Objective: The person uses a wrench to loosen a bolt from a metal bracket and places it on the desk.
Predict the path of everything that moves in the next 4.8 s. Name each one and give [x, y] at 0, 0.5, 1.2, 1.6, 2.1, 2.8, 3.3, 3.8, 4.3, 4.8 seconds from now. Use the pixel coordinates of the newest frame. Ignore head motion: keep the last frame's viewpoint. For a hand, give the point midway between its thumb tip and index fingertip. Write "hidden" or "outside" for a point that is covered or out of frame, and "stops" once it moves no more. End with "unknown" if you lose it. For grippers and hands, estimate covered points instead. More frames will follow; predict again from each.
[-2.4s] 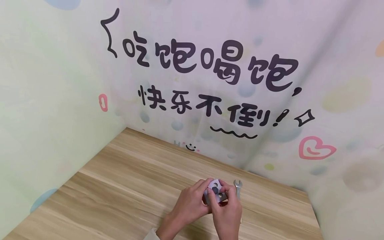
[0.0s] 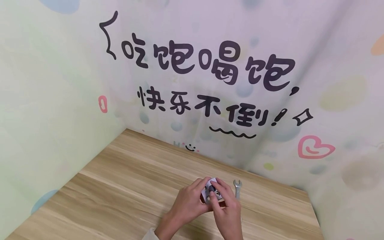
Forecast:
silver metal bracket with holes: [212, 191] [212, 190] [213, 190] [212, 190] [210, 191] [206, 191] [202, 188] [199, 190] stops
left hand: [213, 191] [213, 192] [213, 192] [212, 192] [212, 192] [209, 191] [205, 188] [200, 192] [199, 192] [196, 190]

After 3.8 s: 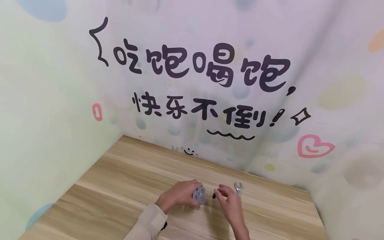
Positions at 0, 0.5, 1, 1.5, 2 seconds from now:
right hand: [214, 191] [211, 194] stops

